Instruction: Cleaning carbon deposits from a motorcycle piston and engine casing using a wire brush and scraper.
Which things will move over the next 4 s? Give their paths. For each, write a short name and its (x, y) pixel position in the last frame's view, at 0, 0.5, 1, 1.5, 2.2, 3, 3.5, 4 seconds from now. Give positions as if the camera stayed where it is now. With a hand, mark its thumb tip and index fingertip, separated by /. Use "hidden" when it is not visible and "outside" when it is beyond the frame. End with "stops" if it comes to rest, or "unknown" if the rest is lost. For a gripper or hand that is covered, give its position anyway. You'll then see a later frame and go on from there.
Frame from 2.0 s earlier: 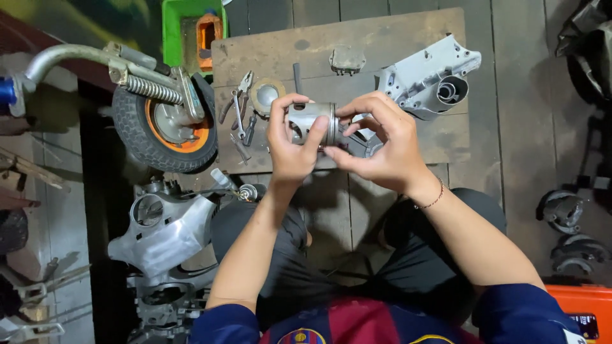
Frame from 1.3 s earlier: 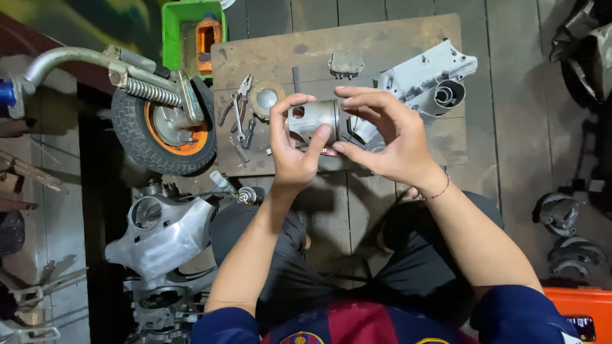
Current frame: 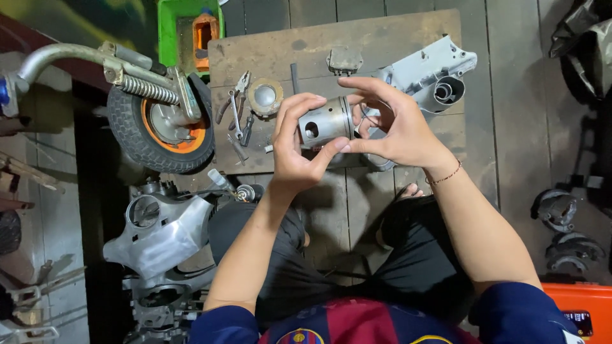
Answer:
grey metal piston: (325, 123) (326, 132) (327, 140) (320, 144) (320, 150) (328, 146) (331, 142) (328, 134)
thin curved piston ring scraper: (377, 101) hidden hidden hidden hidden hidden hidden (374, 124)
left hand: (349, 139)/(321, 102) (339, 146)/(330, 105) (330, 163)/(333, 117) (315, 162)/(327, 121) (313, 167)/(330, 126) (313, 139)/(344, 118) (309, 133)/(337, 120) (309, 124)/(330, 109)
right hand: (342, 150)/(343, 80) (334, 158)/(334, 107) (324, 165)/(338, 113) (331, 182)/(348, 103) (318, 175)/(332, 129) (324, 168)/(340, 123) (328, 164)/(349, 121) (326, 153)/(352, 112)

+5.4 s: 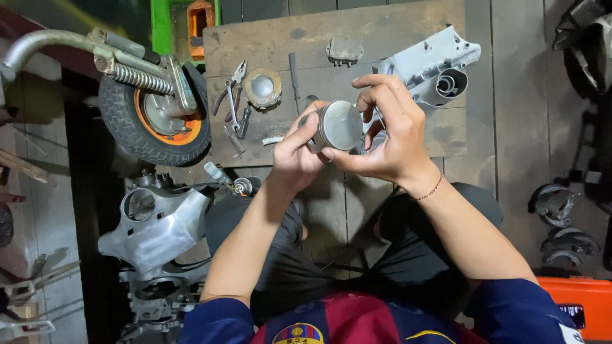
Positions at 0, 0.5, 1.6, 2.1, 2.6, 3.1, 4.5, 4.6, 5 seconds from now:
grey metal piston: (333, 126) (327, 123) (317, 141) (315, 153) (317, 153) (320, 144) (338, 129) (334, 123) (327, 121)
thin curved piston ring scraper: (377, 115) (367, 104) hidden (371, 130) (376, 130) (375, 116) (367, 103) (367, 102) (381, 122)
left hand: (313, 113)/(332, 108) (313, 114)/(326, 102) (313, 163)/(323, 113) (311, 187)/(318, 132) (318, 184)/(321, 132) (339, 175)/(328, 123) (360, 143)/(354, 118) (355, 136)/(347, 117) (346, 129)/(332, 108)
right hand: (326, 144)/(362, 112) (328, 143)/(354, 105) (342, 145)/(346, 120) (354, 137)/(349, 129) (361, 131)/(355, 123) (364, 115)/(350, 115) (363, 125)/(366, 124) (362, 122)/(370, 128) (353, 113)/(355, 111)

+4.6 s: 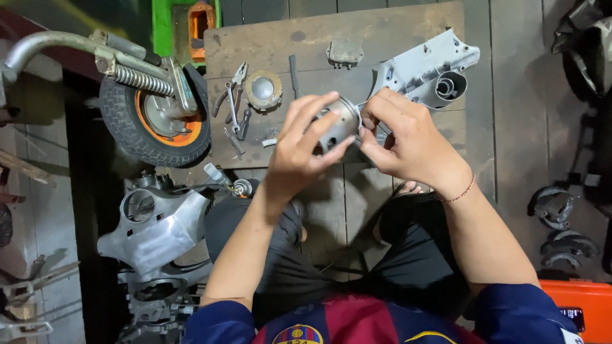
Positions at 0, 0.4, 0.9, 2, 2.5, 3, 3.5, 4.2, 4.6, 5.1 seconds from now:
grey metal piston: (335, 125) (328, 123) (330, 126) (324, 124) (326, 120) (309, 114) (312, 119) (315, 118) (316, 119) (332, 133)
thin curved piston ring scraper: (367, 104) (382, 124) hidden (365, 105) hidden hidden hidden hidden (378, 105) (379, 102)
left hand: (355, 138)/(348, 119) (347, 130)/(332, 109) (351, 132)/(345, 113) (346, 125)/(329, 112) (346, 121)/(318, 106) (325, 111)/(294, 101) (330, 113)/(296, 112) (321, 109)/(298, 109) (343, 121)/(304, 96) (357, 139)/(325, 117)
right hand: (363, 124)/(370, 129) (353, 115)/(355, 112) (358, 112)/(352, 106) (352, 115)/(352, 113) (358, 106)/(358, 106) (341, 114)/(338, 110) (342, 114)/(342, 111) (344, 111)/(345, 107) (350, 105)/(346, 90) (354, 136)/(340, 88)

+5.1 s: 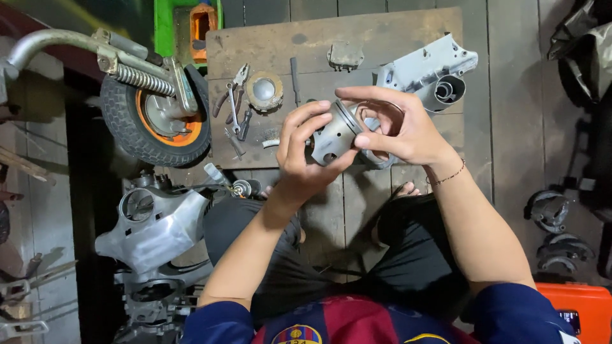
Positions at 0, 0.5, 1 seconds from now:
grey metal piston: (335, 133) (318, 120) (319, 119)
left hand: (360, 139)/(329, 117) (340, 131)/(309, 102) (325, 131)/(311, 103)

